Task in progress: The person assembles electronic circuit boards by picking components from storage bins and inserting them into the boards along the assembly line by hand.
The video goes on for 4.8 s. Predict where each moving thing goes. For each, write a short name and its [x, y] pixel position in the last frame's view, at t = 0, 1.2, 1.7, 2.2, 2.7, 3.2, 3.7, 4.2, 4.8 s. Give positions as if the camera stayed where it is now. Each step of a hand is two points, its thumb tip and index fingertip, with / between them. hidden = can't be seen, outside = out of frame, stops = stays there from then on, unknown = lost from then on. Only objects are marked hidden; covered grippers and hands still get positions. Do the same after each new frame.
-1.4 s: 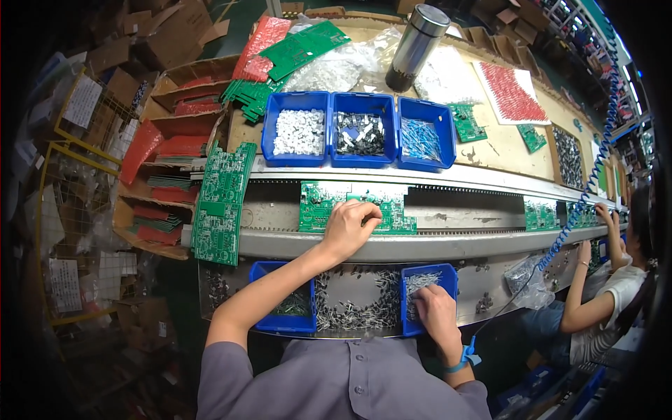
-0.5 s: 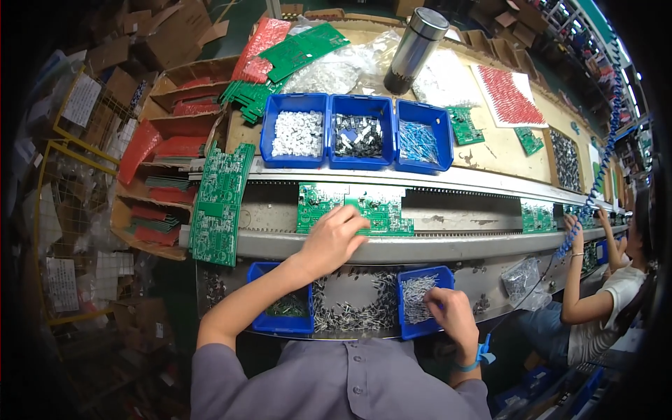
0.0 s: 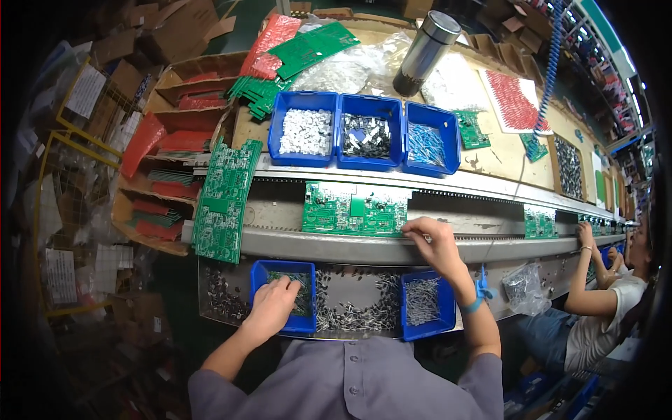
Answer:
left hand: [294, 305]/[294, 290] [291, 295]/[290, 292] [310, 233]/[313, 223] [319, 220]/[318, 215] [319, 218]/[318, 215] [320, 218]/[320, 215] [321, 220]/[322, 217] [314, 229]/[310, 225] [249, 302]/[245, 290]
right hand: [408, 234]/[405, 228] [393, 224]/[391, 221] [416, 279]/[416, 278] [421, 306]/[420, 305] [422, 303]/[421, 301] [427, 283]/[422, 278] [372, 228]/[365, 220] [334, 217]/[330, 211] [334, 217]/[330, 212]

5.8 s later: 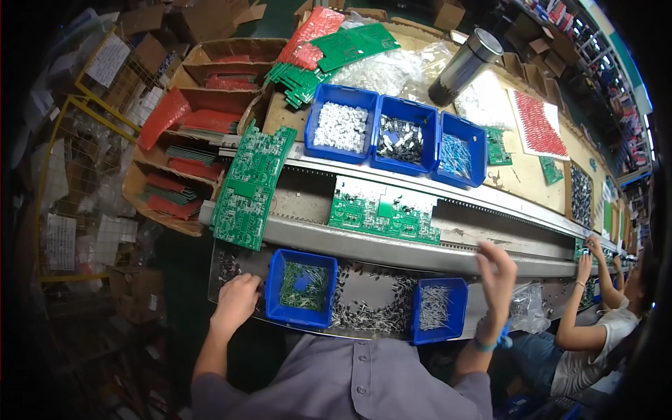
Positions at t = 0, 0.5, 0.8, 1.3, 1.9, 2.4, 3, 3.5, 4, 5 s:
left hand: [256, 293]/[256, 289] [253, 275]/[254, 272] [338, 236]/[340, 230] [367, 220]/[368, 218] unknown
right hand: [476, 258]/[478, 245] [471, 323]/[480, 315] [477, 322]/[486, 312] [481, 319]/[486, 313] [484, 317]/[488, 311] [494, 311]/[496, 304] [487, 273]/[489, 265] [438, 235]/[435, 230] [436, 233]/[433, 228] [437, 240]/[429, 231]

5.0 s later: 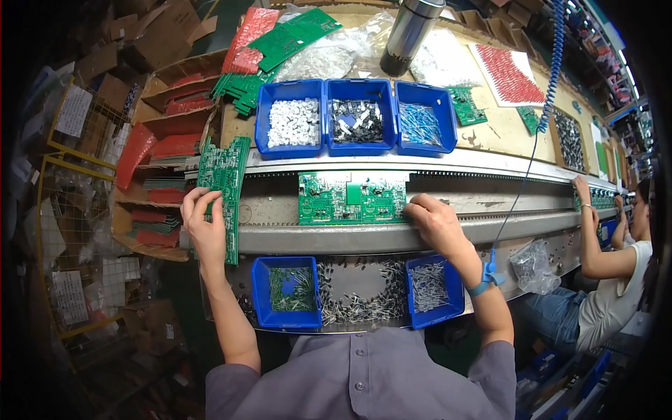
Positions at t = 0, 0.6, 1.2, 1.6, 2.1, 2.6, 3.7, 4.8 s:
green circuit board: [353, 198] [353, 198] [361, 198] [507, 194] [548, 199] stops
green circuit board: [219, 195] [219, 195] [216, 194] [206, 192] [343, 209] [361, 191] [354, 197] [354, 197]
left hand: [217, 200]/[216, 194] [217, 200]/[214, 193] [246, 214]/[213, 191] [230, 213]/[195, 187] [342, 241]/[355, 196] [304, 135]/[310, 135] [290, 142]/[294, 137] [301, 181]/[304, 179]
right hand: [419, 216]/[408, 209] [416, 219]/[408, 213] [320, 224]/[311, 215] [488, 210]/[479, 203] [414, 208]/[407, 197] [407, 202]/[408, 202] [319, 155]/[311, 140] [368, 163]/[361, 161]

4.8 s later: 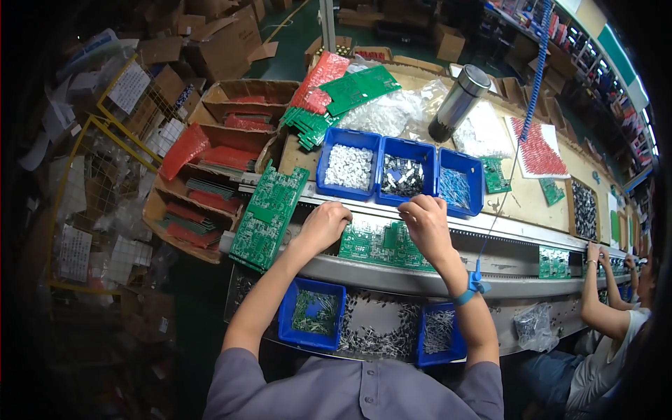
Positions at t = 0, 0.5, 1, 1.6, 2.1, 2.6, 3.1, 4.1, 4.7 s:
left hand: [344, 219]/[346, 217] [344, 222]/[346, 221] [397, 183]/[397, 185] [400, 178]/[399, 180] [404, 175]/[403, 176] [395, 167]/[399, 164] [348, 217]/[351, 213] [341, 223]/[344, 220] [345, 225]/[347, 222]
right hand: [406, 214]/[401, 211] [415, 233]/[413, 227] [410, 238]/[407, 234] [404, 232]/[400, 230] [402, 235]/[402, 235] [415, 197]/[418, 196] [413, 184]/[413, 184] [414, 237]/[411, 231] [406, 245]/[404, 241]

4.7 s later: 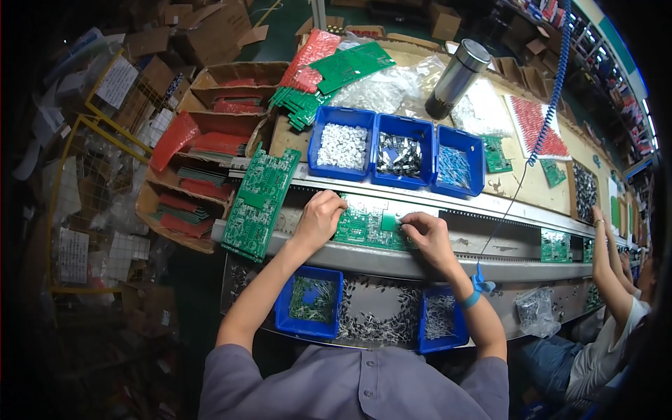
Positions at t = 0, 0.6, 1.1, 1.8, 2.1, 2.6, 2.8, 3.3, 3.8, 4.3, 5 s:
left hand: [340, 208]/[342, 205] [373, 262]/[378, 238] [374, 264]/[377, 240] [373, 265]/[376, 241] [372, 264]/[376, 240] [374, 254]/[377, 237] [396, 224]/[397, 205] [387, 222]/[388, 218] [348, 202]/[350, 194] [338, 196]/[342, 190] [340, 195]/[341, 191]

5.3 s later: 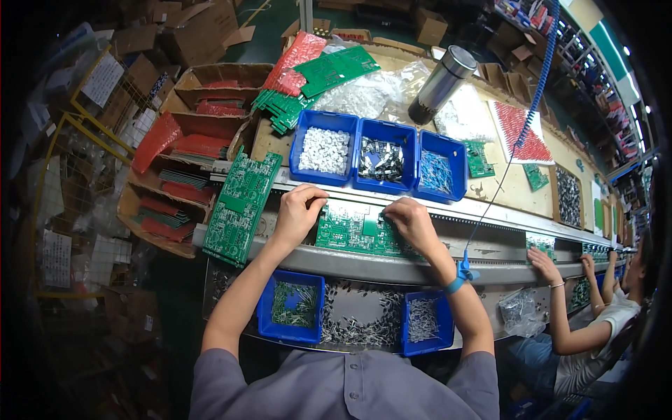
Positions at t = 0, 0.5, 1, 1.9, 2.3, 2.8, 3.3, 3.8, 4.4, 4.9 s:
left hand: [323, 199]/[323, 195] [327, 200]/[329, 196] [327, 200]/[328, 197] [330, 202]/[330, 199] [357, 264]/[359, 259] [359, 315]/[358, 313] [358, 307]/[359, 303] [355, 289]/[356, 284] [331, 220]/[336, 216] [333, 218]/[340, 211]
right hand: [389, 213]/[387, 210] [382, 250]/[377, 236] [357, 342]/[353, 338] [371, 320]/[368, 315] [390, 290]/[385, 284] [403, 228]/[399, 225] [398, 230]/[396, 228] [396, 249]/[392, 240] [370, 311]/[368, 305] [374, 308]/[373, 303]

